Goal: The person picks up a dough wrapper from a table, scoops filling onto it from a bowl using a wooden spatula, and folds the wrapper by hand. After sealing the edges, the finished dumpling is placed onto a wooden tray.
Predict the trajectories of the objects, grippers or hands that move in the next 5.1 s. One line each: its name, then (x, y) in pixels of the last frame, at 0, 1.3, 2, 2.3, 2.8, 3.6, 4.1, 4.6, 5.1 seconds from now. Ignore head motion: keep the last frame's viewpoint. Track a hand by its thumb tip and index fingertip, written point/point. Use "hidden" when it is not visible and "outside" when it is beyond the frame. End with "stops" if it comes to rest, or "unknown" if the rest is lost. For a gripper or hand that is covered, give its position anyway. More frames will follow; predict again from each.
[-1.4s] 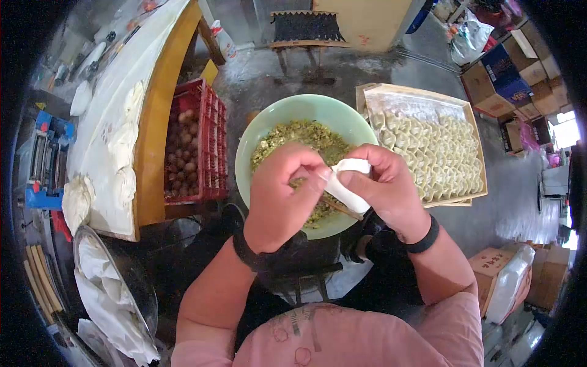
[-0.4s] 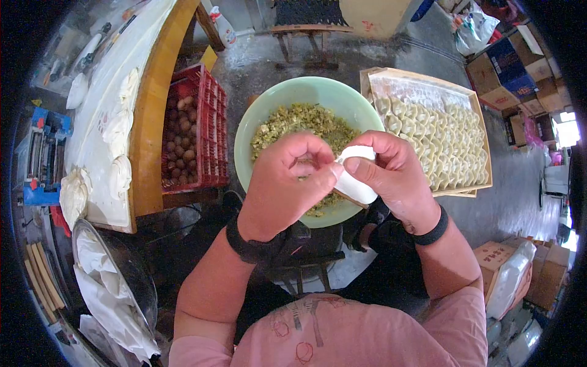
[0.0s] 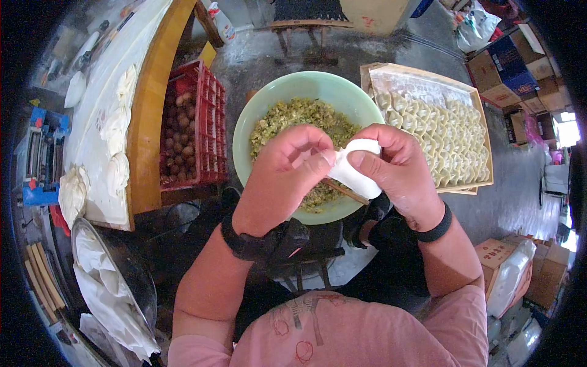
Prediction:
round white dough wrapper: (356, 169) (348, 174) (332, 172) (283, 140) (235, 139) (263, 155) (279, 151) (276, 151) (249, 141)
flat wooden spatula: (346, 191) (346, 191) (346, 191) (346, 191) (310, 175) (317, 158) (297, 147) (297, 147) (324, 165)
left hand: (332, 158)/(331, 155) (334, 155)/(330, 155) (289, 123)/(352, 131) (261, 122)/(291, 111) (210, 128)/(229, 114) (242, 142)/(262, 134) (234, 135)/(277, 120) (229, 136)/(275, 124) (213, 135)/(244, 117)
right hand: (349, 156)/(344, 149) (342, 162)/(338, 159) (336, 155)/(329, 146) (338, 166)/(345, 159) (334, 175)/(327, 173) (334, 159)/(328, 158) (328, 161)/(313, 151) (335, 160)/(318, 150) (348, 165)/(340, 162)

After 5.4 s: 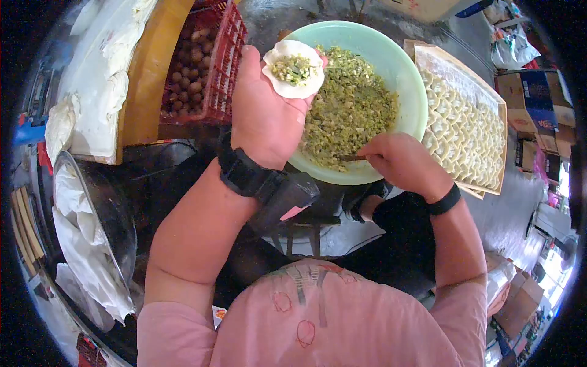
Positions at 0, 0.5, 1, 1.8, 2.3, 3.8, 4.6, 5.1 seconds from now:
round white dough wrapper: (293, 69) (289, 73) (320, 88) (313, 80) (322, 86) (327, 86) (331, 81) (353, 90)
flat wooden spatula: (354, 158) (364, 103) (351, 89) (369, 84) (383, 77) (375, 84) (357, 133) (365, 137)
left hand: (256, 49)/(293, 40) (250, 47)/(297, 45) (267, 56)/(325, 55) (259, 54)/(316, 48) (271, 58)/(324, 52) (275, 54)/(330, 50) (270, 49)/(334, 47) (297, 50)/(363, 56)
right hand: (375, 157)/(364, 156) (389, 112)/(374, 108) (384, 113)/(371, 98) (405, 113)/(392, 99) (409, 108)/(398, 90) (415, 114)/(406, 102) (384, 150)/(380, 141) (374, 129)/(369, 115)

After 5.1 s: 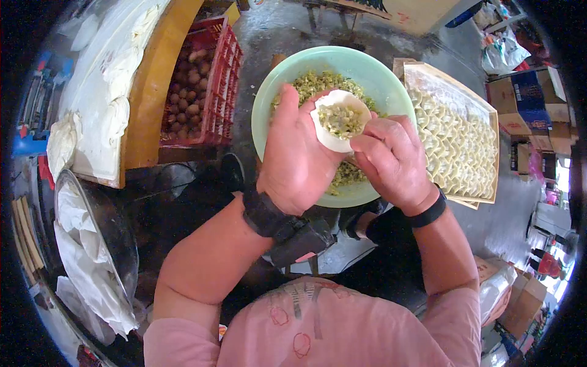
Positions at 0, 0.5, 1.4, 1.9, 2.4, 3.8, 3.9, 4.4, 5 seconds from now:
round white dough wrapper: (340, 120) (342, 131) (360, 147) (367, 158) (369, 137) (383, 158) (382, 158) (380, 139) (379, 172)
flat wooden spatula: (371, 169) (404, 188) stops
left hand: (287, 84)/(350, 86) (298, 81)/(364, 103) (388, 181)/(384, 119) (387, 171)/(384, 135) (320, 120)/(363, 113) (377, 144)/(389, 122) (381, 147)/(383, 114) (368, 119)/(387, 113) (380, 128)/(405, 140)
right hand: (361, 156)/(356, 143) (362, 142)/(358, 120) (375, 142)/(380, 135) (378, 162)/(382, 151) (379, 177)/(380, 129) (388, 146)/(387, 147) (383, 148)/(384, 151) (405, 126)/(355, 143) (386, 132)/(343, 154)

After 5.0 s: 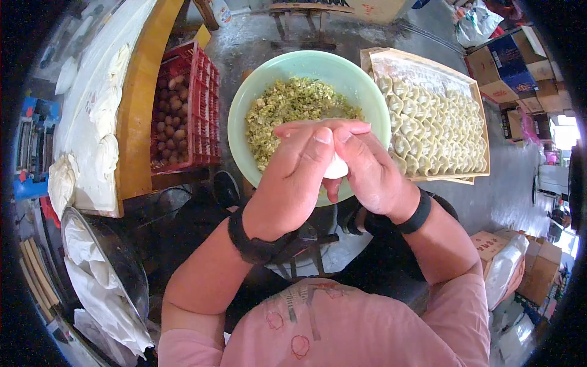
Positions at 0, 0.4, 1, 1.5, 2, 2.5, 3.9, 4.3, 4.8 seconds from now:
round white dough wrapper: (336, 166) (340, 179) (342, 143) (329, 144) (364, 148) (365, 148) (366, 129) (373, 149) (469, 77)
left hand: (325, 124)/(361, 130) (330, 141)/(362, 139) (357, 161)/(331, 85) (342, 161)/(333, 95) (364, 156)/(362, 126) (363, 153)/(364, 129) (334, 104)/(381, 104) (288, 85)/(361, 89) (303, 87)/(349, 97)
right hand: (332, 126)/(300, 155) (343, 144)/(293, 132) (398, 137)/(305, 114) (342, 155)/(344, 136) (371, 126)/(346, 103) (376, 112)/(342, 110) (381, 130)/(361, 96) (372, 156)/(364, 124) (470, 75)/(460, 68)

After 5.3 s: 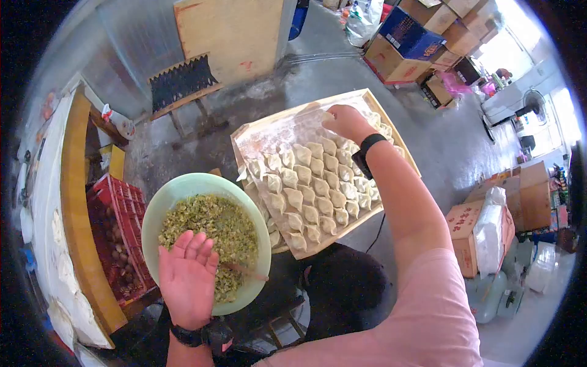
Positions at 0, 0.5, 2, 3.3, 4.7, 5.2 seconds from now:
flat wooden spatula: (247, 272) (247, 272) (247, 272) (247, 272) (231, 268) (230, 263)
round white dough wrapper: hidden hidden hidden hidden (80, 312) (73, 323)
left hand: (159, 246)/(188, 234) (165, 242)/(193, 233) (164, 242)/(188, 234) (145, 252)/(168, 238) (85, 322)/(82, 320) (74, 331)/(71, 325)
right hand: (325, 124)/(330, 114) (328, 124)/(329, 122) (328, 130)/(332, 125) (344, 153)/(347, 144) (245, 275)/(238, 268) (244, 267)/(240, 264)

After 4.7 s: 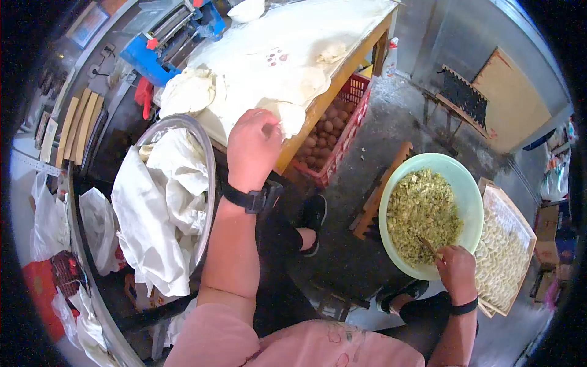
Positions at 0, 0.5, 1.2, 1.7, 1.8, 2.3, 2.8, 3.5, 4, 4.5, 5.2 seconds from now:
flat wooden spatula: (431, 249) (431, 245) (430, 240) (430, 244) (431, 241) (417, 238) (423, 244) (435, 218) (442, 220) (444, 223) (422, 257)
round white dough wrapper: (288, 118) (241, 108) (419, 157) (442, 181) (438, 168) (418, 171) (403, 182) (428, 217) (427, 213) (431, 218) (423, 202)
left hand: (275, 128)/(273, 122) (229, 112)/(233, 105) (410, 149)/(414, 136) (436, 186)/(441, 159) (433, 166)/(436, 144) (415, 165)/(420, 153) (396, 165)/(406, 163) (418, 188)/(437, 193) (407, 180)/(436, 194) (411, 184)/(441, 201) (408, 173)/(433, 182)
right hand: (440, 262)/(443, 255) (443, 258)/(444, 253) (446, 252)/(443, 247) (442, 257)/(439, 252) (446, 253)/(442, 248) (431, 247)/(426, 240) (436, 251)/(426, 245) (449, 241)/(444, 227) (460, 245)/(456, 231) (459, 245)/(456, 231) (442, 262)/(436, 256)

